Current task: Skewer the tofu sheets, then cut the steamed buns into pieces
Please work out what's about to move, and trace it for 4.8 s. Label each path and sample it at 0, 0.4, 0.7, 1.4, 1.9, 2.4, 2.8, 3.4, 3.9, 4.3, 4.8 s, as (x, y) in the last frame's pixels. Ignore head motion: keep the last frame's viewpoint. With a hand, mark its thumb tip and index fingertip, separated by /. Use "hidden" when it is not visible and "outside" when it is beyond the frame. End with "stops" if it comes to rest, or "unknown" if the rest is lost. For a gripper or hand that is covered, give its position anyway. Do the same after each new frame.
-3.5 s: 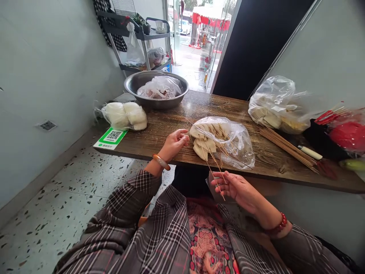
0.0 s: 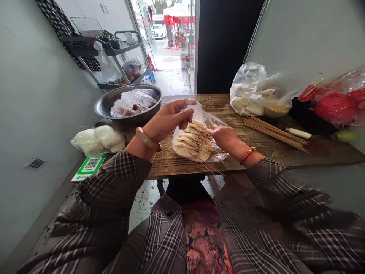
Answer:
clear plastic bag of tofu skewers: (198, 137) (197, 139) (200, 140) (198, 140) (193, 141) (196, 137) (198, 137) (207, 139) (206, 139) (208, 138) (206, 143)
single skewered tofu sheet: hidden hidden (202, 154) (259, 164) (191, 131) (194, 128) hidden hidden hidden hidden hidden
left hand: (195, 111)/(198, 105) (194, 122)/(196, 108) (192, 120)/(192, 105) (189, 115)/(189, 101) (188, 112)/(190, 103) (185, 121)/(187, 106) (183, 118)/(180, 118) (195, 114)/(192, 98) (214, 131)/(206, 104) (214, 140)/(216, 111) (218, 144)/(217, 115)
right hand: (214, 134)/(209, 134) (227, 144)/(223, 143) (226, 157)/(223, 154) (289, 160)/(278, 154) (215, 135)/(214, 136) (220, 130)/(216, 127) (227, 148)/(232, 138) (240, 132)/(233, 134) (231, 144)/(226, 130) (232, 152)/(227, 134) (235, 160)/(233, 144)

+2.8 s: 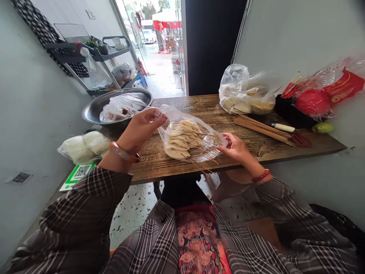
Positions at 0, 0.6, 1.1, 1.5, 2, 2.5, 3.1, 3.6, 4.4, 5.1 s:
clear plastic bag of tofu skewers: (187, 137) (193, 139) (192, 139) (192, 137) (193, 143) (188, 144) (194, 146) (194, 148) (198, 138) (187, 145)
left hand: (169, 119)/(167, 120) (182, 115)/(179, 100) (204, 131)/(194, 105) (205, 139)/(205, 112) (209, 143)/(206, 115) (209, 142)/(210, 120) (200, 149)/(211, 122) (200, 147)/(209, 120) (210, 132)/(209, 112) (199, 115)/(201, 117)
right hand: (218, 147)/(222, 136) (226, 129)/(221, 132) (218, 142)/(214, 129) (219, 149)/(213, 132) (224, 157)/(221, 142) (214, 161)/(213, 145) (228, 161)/(227, 161) (217, 167)/(219, 168) (219, 114)/(220, 108) (198, 133)/(197, 134)

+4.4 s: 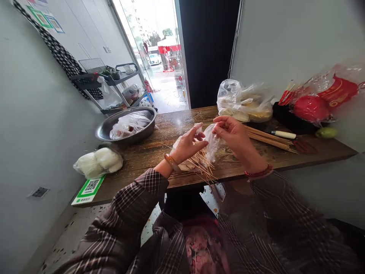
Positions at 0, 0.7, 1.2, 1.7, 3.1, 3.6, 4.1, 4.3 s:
clear plastic bag of tofu skewers: (195, 151) (186, 158) (189, 151) (191, 150) (198, 148) (194, 154) (195, 151) (195, 150)
left hand: (207, 145)/(205, 126) (195, 130)/(197, 131) (188, 133)/(191, 129) (195, 123)/(200, 121) (201, 113)/(200, 117) (204, 127)/(204, 132) (196, 129)/(195, 133) (195, 127)/(195, 127)
right hand: (212, 129)/(213, 123) (196, 146)/(195, 147) (195, 120)/(196, 127) (194, 125)/(191, 130) (196, 123)/(197, 129) (193, 135)/(195, 131) unknown

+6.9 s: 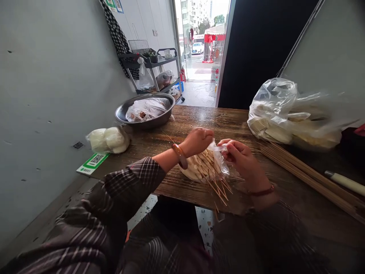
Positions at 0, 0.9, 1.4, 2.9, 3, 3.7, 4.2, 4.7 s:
clear plastic bag of tofu skewers: (203, 163) (211, 166) (213, 168) stops
left hand: (207, 136)/(205, 144) (209, 151)/(205, 156) (226, 153)/(215, 153) (217, 145)/(216, 150) (219, 149)/(218, 155) (216, 152)/(215, 153) stops
right hand: (226, 145)/(223, 152) (220, 155)/(229, 166) (229, 148)/(228, 152) (222, 144)/(220, 156) (224, 143)/(221, 152) (223, 153)/(220, 151) (225, 149)/(221, 149) (221, 151)/(220, 149)

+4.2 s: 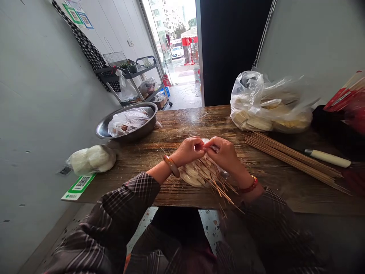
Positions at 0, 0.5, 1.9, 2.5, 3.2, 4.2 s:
left hand: (204, 151)/(202, 152) (202, 151)/(200, 153) (202, 149)/(204, 150) (203, 148)/(204, 150) (193, 153)/(194, 153) (181, 169)/(178, 156)
right hand: (209, 148)/(205, 149) (206, 150)/(204, 149) (205, 150)/(205, 149) (205, 147)/(207, 150) (212, 156)/(214, 162) (217, 174)/(218, 177)

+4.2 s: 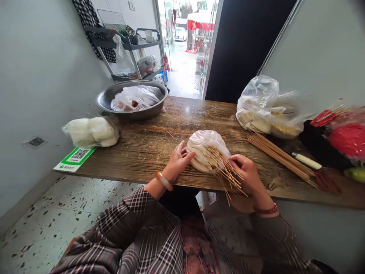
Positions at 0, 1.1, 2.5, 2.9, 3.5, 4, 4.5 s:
clear plastic bag of tofu skewers: (208, 151) (128, 80) (141, 96) stops
bag of white steamed buns: (92, 132) (92, 132) (92, 132) (95, 134) (111, 139) (183, 143) (192, 135)
left hand: (195, 153)/(188, 141) (114, 75)/(124, 75) (124, 166)/(127, 157) (112, 140)/(98, 125) (102, 133)/(93, 124) (181, 131)/(179, 123) (180, 123)/(187, 126)
right hand: (228, 161)/(226, 163) (136, 51)/(146, 59) unknown

